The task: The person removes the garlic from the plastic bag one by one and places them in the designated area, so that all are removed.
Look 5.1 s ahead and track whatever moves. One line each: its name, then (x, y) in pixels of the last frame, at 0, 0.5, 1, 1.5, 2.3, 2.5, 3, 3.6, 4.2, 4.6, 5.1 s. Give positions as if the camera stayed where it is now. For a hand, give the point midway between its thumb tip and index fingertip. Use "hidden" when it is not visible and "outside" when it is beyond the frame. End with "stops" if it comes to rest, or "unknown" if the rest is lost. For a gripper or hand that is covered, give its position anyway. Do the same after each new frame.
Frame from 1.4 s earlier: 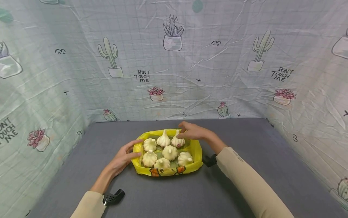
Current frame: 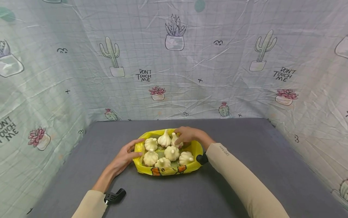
white garlic bulb: (176, 141) (177, 141) (180, 138) (184, 136) (197, 134) (200, 133) (206, 130) (211, 128) (213, 129) (215, 129) (215, 133)
right hand: (172, 138) (173, 137) (175, 135) (181, 135) (193, 133) (197, 131) (203, 128) (208, 126) (210, 127) (212, 128) (213, 130)

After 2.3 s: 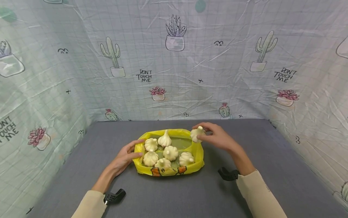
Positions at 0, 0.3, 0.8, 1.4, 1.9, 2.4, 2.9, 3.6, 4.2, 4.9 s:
white garlic bulb: (197, 134) (200, 133) (206, 130) (211, 129) (213, 130) (215, 130) (216, 133) (212, 136) stops
right hand: (193, 133) (197, 131) (204, 128) (208, 127) (211, 127) (213, 128) (213, 131) (212, 133) stops

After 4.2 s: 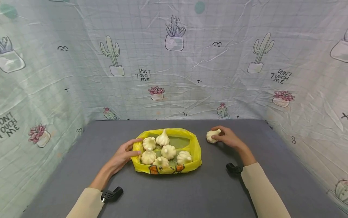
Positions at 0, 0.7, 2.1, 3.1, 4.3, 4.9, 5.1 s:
right hand: (210, 133) (211, 133) (204, 123) (184, 147) (176, 153) (173, 156) (174, 157)

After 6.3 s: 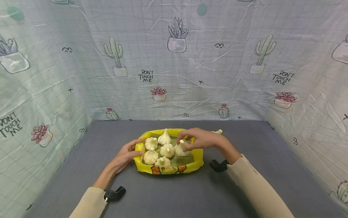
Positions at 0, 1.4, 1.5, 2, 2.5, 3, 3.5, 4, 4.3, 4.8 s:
white garlic bulb: (182, 149) (195, 143) (197, 143) (204, 139) (210, 135) (218, 129) (226, 127) (231, 126) (232, 128) (230, 133)
right hand: (179, 148) (193, 143) (195, 142) (202, 138) (209, 134) (217, 128) (224, 125) (230, 123) (231, 126) (229, 130)

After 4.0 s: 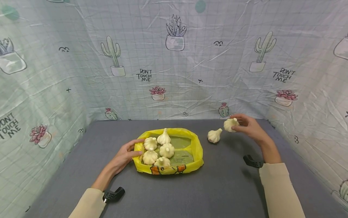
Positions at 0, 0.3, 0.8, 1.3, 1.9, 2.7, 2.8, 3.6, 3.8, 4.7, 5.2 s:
white garlic bulb: (231, 125) (232, 128) (230, 133) (229, 135) stops
right hand: (230, 122) (231, 125) (229, 130) (228, 133) (228, 135) (227, 135) (227, 135) (228, 136) (228, 136) (229, 129) (221, 123)

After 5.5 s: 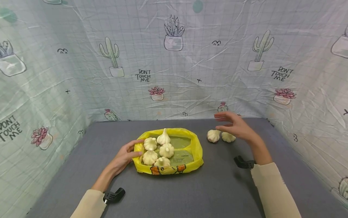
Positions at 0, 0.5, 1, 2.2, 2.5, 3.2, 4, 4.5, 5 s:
right hand: (215, 122) (202, 122) (181, 121) (163, 134) (161, 136) (159, 139) (160, 136) stops

